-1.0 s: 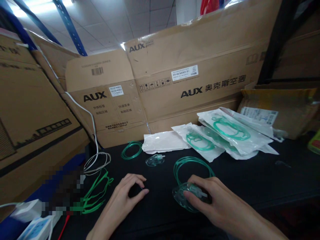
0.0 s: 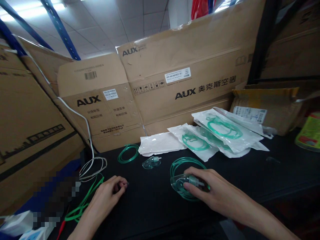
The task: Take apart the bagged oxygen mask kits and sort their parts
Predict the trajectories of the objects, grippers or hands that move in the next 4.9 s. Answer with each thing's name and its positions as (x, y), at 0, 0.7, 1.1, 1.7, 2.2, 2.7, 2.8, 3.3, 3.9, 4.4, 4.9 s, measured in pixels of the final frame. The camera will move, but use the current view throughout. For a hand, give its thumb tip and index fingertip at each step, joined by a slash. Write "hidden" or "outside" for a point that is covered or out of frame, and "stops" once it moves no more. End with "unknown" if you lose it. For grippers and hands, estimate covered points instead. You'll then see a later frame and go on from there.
clear green oxygen mask: (185, 183) (156, 155) (155, 160) (154, 163) (153, 163) (151, 164) (151, 163) (152, 162) (148, 163) stops
coil of green tubing: (189, 177) (189, 177) (189, 177) (189, 177) (189, 177) (189, 177) (189, 177) (189, 177) (189, 177) (191, 179) (189, 185)
left hand: (126, 184)/(127, 185) (147, 155)/(145, 163) (149, 159)/(147, 162) (149, 160)/(147, 162) (149, 159)/(147, 164) (150, 158)/(150, 158) (150, 158)/(150, 158) (149, 157)/(149, 158) (138, 155)/(137, 154) (185, 167)/(187, 159) (178, 166)/(183, 165)
right hand: (185, 184)/(183, 183) (160, 155)/(157, 149) (158, 162)/(154, 156) (154, 158)/(152, 159) (153, 162)/(152, 160) (151, 160)/(151, 159) (151, 159)/(151, 158) (152, 160)/(151, 159) (163, 152)/(161, 149) (209, 196)/(198, 183) (206, 203)/(196, 194)

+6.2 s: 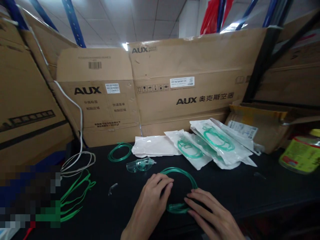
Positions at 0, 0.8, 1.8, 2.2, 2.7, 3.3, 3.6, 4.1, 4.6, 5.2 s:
white and clear plastic pouch: (188, 149) (188, 147) (182, 145) (168, 132) (174, 128) (174, 136) (155, 129) (152, 128) (163, 142) (157, 144)
coil of green tubing: (190, 149) (190, 149) (184, 145) (173, 132) (179, 130) (184, 144) (186, 146) (279, 124) outside (294, 157)
clear green oxygen mask: hidden hidden (182, 135) (170, 120) (175, 117) (180, 130) (181, 134) (311, 92) outside (310, 120)
green elastic strap: hidden hidden hidden hidden hidden hidden hidden (292, 106) outside (272, 133)
left hand: (169, 185)/(176, 183) (178, 147)/(176, 147) (177, 134)/(172, 139) (162, 128)/(159, 132) (169, 128)/(166, 132) (166, 130)/(164, 140) (147, 129)/(149, 133) (150, 134)/(152, 138) (154, 138)/(153, 137) (160, 148)/(158, 144)
right hand: (193, 212)/(184, 201) (208, 162)/(201, 155) (198, 139)/(199, 134) (201, 145)/(197, 144) (196, 141)/(190, 149) (196, 143)/(192, 148) (199, 144)/(195, 150) (305, 137)/(292, 142) outside outside/(316, 174)

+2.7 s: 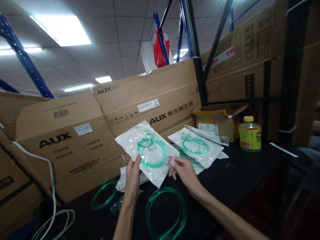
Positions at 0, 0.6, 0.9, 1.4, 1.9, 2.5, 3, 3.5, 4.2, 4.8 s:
white and clear plastic pouch: (147, 152) (151, 159) (135, 156) (132, 156) (147, 167) (144, 169) stops
coil of green tubing: (153, 153) (160, 163) (161, 166) (211, 128) (239, 133) (228, 150) (206, 170) (182, 200) (181, 207) (181, 204)
clear green oxygen mask: (147, 141) (154, 151) (154, 156) (212, 107) (241, 104) (221, 124) (192, 146) (166, 184) (166, 192) (168, 199)
green elastic strap: hidden hidden hidden (209, 116) (230, 116) (207, 138) (187, 158) (161, 206) (164, 224) (166, 230)
left hand: (142, 155)/(144, 157) (141, 157)/(144, 165) (126, 160)/(130, 163) (131, 163)/(134, 166) (135, 166)/(135, 165) (148, 172)/(145, 169) (162, 164)/(161, 161) (166, 174)/(166, 178) (172, 191)/(170, 189) (172, 192)/(173, 197)
right hand: (167, 158)/(168, 167) (168, 160)/(169, 165) (169, 161)/(171, 167) (221, 137)/(219, 141) (254, 140)/(249, 145) (246, 156)/(239, 160) (220, 168)/(218, 179) (190, 185)/(195, 196) (176, 185)/(179, 198) (177, 186)/(188, 203)

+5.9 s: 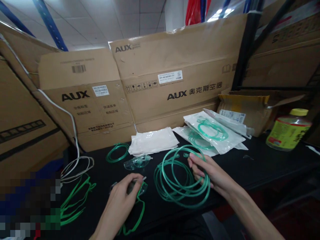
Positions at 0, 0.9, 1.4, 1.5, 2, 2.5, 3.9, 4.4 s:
coil of green tubing: (174, 181) (174, 181) (174, 181) (174, 181) (176, 190) (177, 185) (186, 171) (181, 152)
coil of green tubing: (186, 175) (180, 175) (181, 173) (178, 175) (175, 187) (177, 182) (185, 168) (181, 150)
green elastic strap: (134, 217) (151, 214) stops
left hand: (142, 179)/(145, 182) (158, 168)/(156, 166) (161, 166)/(160, 164) (162, 167)/(160, 164) (160, 171)/(159, 169) (162, 168)/(162, 167) (173, 153)/(184, 141) (168, 137)/(171, 126)
right hand: (189, 154)/(190, 166) (179, 157)/(180, 167) (179, 156)/(179, 153) (179, 157)/(177, 154) (178, 169)/(176, 161) (179, 165)/(177, 159) (179, 154)/(179, 150) (194, 134)/(186, 132)

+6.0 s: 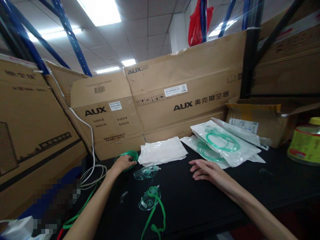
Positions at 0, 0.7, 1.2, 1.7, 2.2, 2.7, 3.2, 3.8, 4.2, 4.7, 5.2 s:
clear green oxygen mask: (150, 198) (150, 198) (171, 179) (169, 176) (177, 174) (182, 168) (180, 172) (177, 176) (177, 178) (185, 173) (183, 177)
green elastic strap: (155, 217) (155, 217) (166, 198) (164, 189) (166, 184) (169, 177) (166, 180) (167, 184) (168, 187) (160, 181) (93, 184)
left hand: (136, 159)/(134, 159) (142, 192)/(141, 184) (163, 178)/(168, 176) (161, 175)/(160, 171) (175, 184)/(176, 190) (173, 184)/(171, 195) (172, 182)/(172, 182) (174, 185)/(173, 196) (173, 187)/(171, 198) (160, 178)/(158, 192) (92, 181)/(89, 188)
right hand: (196, 161)/(189, 164) (172, 187)/(170, 188) (174, 188)/(171, 171) (173, 194)/(169, 173) (176, 187)/(174, 173) (181, 175)/(179, 163) (179, 183)/(174, 168) (179, 192)/(171, 167) (179, 191)/(171, 169) (184, 179)/(183, 163) (183, 182)/(180, 166)

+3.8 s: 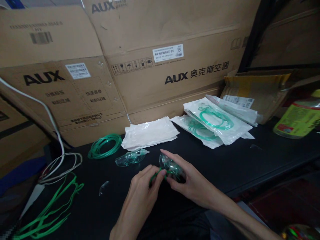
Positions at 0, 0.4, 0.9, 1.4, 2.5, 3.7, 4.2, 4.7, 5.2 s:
clear green oxygen mask: (171, 167) (171, 168) (182, 159) (179, 162) (169, 173) (173, 171) (176, 171) (178, 168) (178, 170)
green elastic strap: (157, 175) (158, 178) (147, 175) (41, 188) (73, 189) stops
left hand: (164, 172)/(163, 183) (163, 174)/(161, 186) (146, 168)/(145, 186) (43, 181)/(41, 190) (161, 166)/(167, 176) (166, 173)/(169, 166) (168, 171)/(167, 167) (173, 174)/(173, 174) (172, 174)/(173, 174)
right hand: (170, 178)/(161, 152) (169, 177)/(160, 154) (176, 162)/(174, 145) (175, 167)/(171, 149) (171, 183)/(161, 165) (171, 173)/(167, 166) (172, 170)/(169, 169) (173, 167)/(170, 167) (173, 167)/(169, 169)

